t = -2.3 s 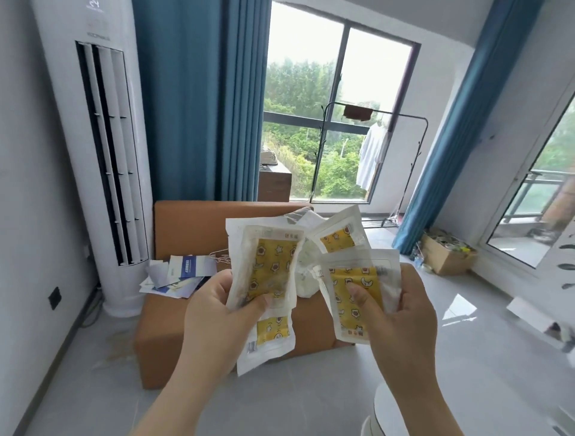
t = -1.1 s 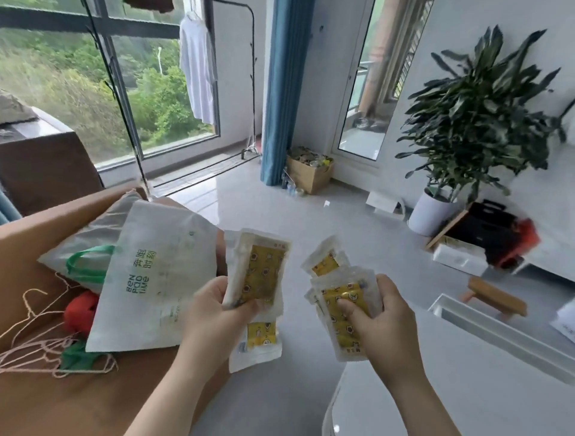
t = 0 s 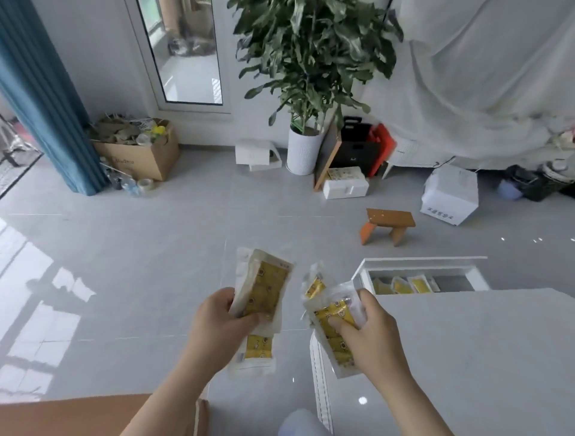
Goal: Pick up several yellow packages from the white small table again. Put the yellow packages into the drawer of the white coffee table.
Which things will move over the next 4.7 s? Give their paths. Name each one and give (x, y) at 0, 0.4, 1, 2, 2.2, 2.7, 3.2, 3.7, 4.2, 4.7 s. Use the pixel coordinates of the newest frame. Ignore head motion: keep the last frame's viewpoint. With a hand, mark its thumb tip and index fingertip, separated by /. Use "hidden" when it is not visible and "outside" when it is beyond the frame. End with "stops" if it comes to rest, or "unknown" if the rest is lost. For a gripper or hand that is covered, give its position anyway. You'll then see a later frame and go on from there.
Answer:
bunch of yellow packets: (262, 300) (299, 219) (336, 165) (422, 156) (436, 156) (468, 167) (494, 211) (493, 246) (481, 275) (467, 284)
bunch of yellow packets: (333, 322) (351, 235) (371, 181) (435, 169) (443, 170) (462, 183) (480, 222) (472, 245) (462, 269) (452, 281)
left hand: (256, 318)/(237, 319) (295, 220)/(282, 219) (330, 157)/(326, 155) (423, 144)/(418, 145) (437, 144)/(435, 147) (471, 160)/(471, 161) (499, 201)/(497, 199) (498, 237)/(497, 237) (482, 269)/(484, 266) (470, 279)/(469, 278)
right hand: (330, 317)/(351, 315) (349, 231)/(363, 229) (371, 180)/(382, 176) (437, 169)/(445, 168) (445, 172)/(451, 170) (463, 185)/(469, 186) (482, 224)/(485, 228) (475, 247)/(480, 253) (463, 271)/(467, 275) (455, 282)/(457, 289)

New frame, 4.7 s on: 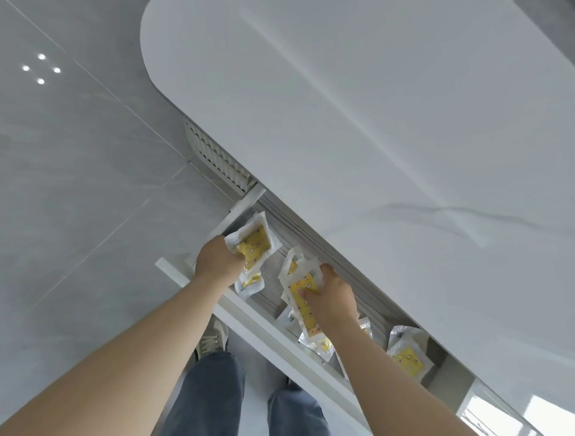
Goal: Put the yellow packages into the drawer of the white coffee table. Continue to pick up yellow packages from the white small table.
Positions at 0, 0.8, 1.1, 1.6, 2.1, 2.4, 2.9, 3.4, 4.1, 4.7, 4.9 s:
bunch of yellow packets: (252, 250) (275, 249) (348, 350) hidden hidden hidden hidden hidden hidden hidden hidden
left hand: (238, 253)/(232, 255) (282, 294)/(277, 264) outside/(523, 271) unknown
right hand: (305, 288)/(315, 275) (372, 332)/(362, 305) outside unknown

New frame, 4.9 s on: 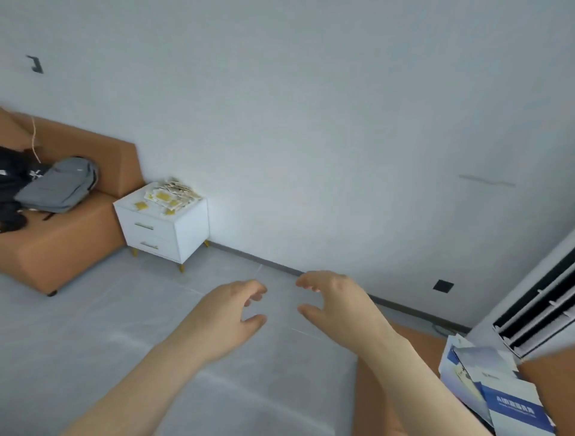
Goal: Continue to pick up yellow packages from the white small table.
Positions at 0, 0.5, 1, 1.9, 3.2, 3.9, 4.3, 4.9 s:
bunch of yellow and white packets: hidden (163, 197) (163, 197) (163, 197) (163, 197) (163, 197) (161, 197) (148, 196)
left hand: (267, 315)/(268, 291) (218, 226)/(218, 214) (176, 177)/(176, 170) (142, 146)/(143, 143) (145, 170)/(142, 172) (160, 190)/(148, 191) (160, 190)/(152, 193) (145, 190)/(145, 191)
right hand: (301, 302)/(295, 278) (239, 215)/(234, 205) (195, 174)/(192, 169) (166, 146)/(164, 145) (168, 168)/(169, 169) (171, 190)/(171, 190) stops

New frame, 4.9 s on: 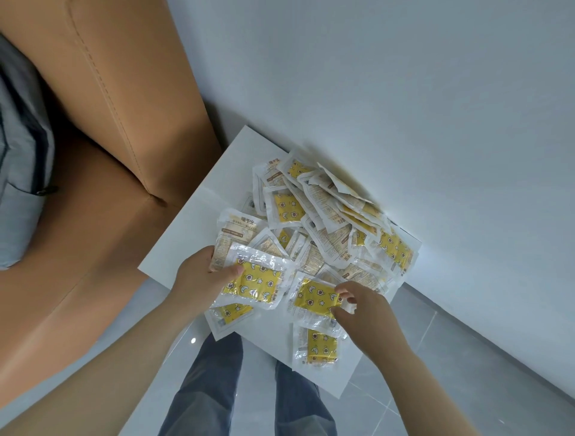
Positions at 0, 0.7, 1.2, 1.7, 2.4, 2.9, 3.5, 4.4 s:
bunch of yellow and white packets: (251, 271) (235, 285) (241, 283) (244, 298) hidden hidden hidden hidden
bunch of yellow packets: (316, 298) (315, 297) (350, 313) (352, 328) hidden hidden hidden hidden
left hand: (241, 262)/(238, 253) (223, 277)/(221, 264) (230, 277)/(227, 263) (234, 294)/(230, 276) unknown
right hand: (333, 304)/(333, 284) (312, 307)/(328, 290) (344, 321)/(348, 316) (351, 337)/(357, 332) unknown

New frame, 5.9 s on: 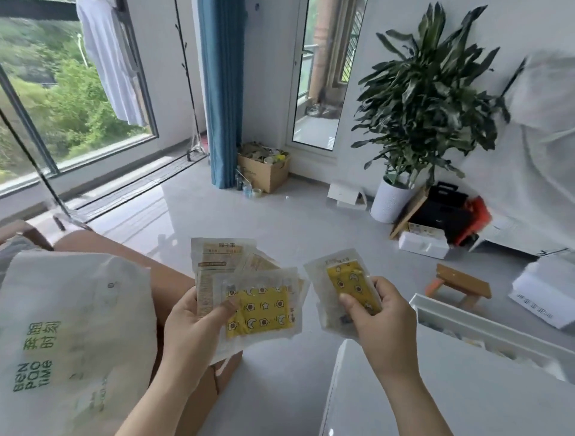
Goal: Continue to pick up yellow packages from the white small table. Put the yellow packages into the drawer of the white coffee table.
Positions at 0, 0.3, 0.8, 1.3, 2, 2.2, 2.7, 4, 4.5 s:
bunch of yellow and white packets: (250, 300) (296, 240) (330, 187) (375, 175) (445, 179) (463, 180) (504, 206) (520, 320) (504, 347)
bunch of yellow packets: (346, 289) (366, 238) (376, 197) (410, 191) (472, 200) (485, 204) (513, 237) (495, 324) (481, 342)
left hand: (238, 301)/(235, 285) (287, 241)/(285, 229) (322, 185)/(325, 179) (369, 173)/(372, 169) (442, 176)/(445, 174) (461, 178)/(465, 175) (505, 205)/(514, 203) (522, 318)/(522, 317) (510, 347)/(507, 343)
right hand: (341, 294)/(352, 296) (361, 240)/(371, 239) (373, 199)/(379, 198) (407, 192)/(412, 192) (470, 201)/(474, 202) (483, 205)/(485, 204) (512, 237)/(512, 238) (489, 321)/(493, 323) (476, 339)/(478, 342)

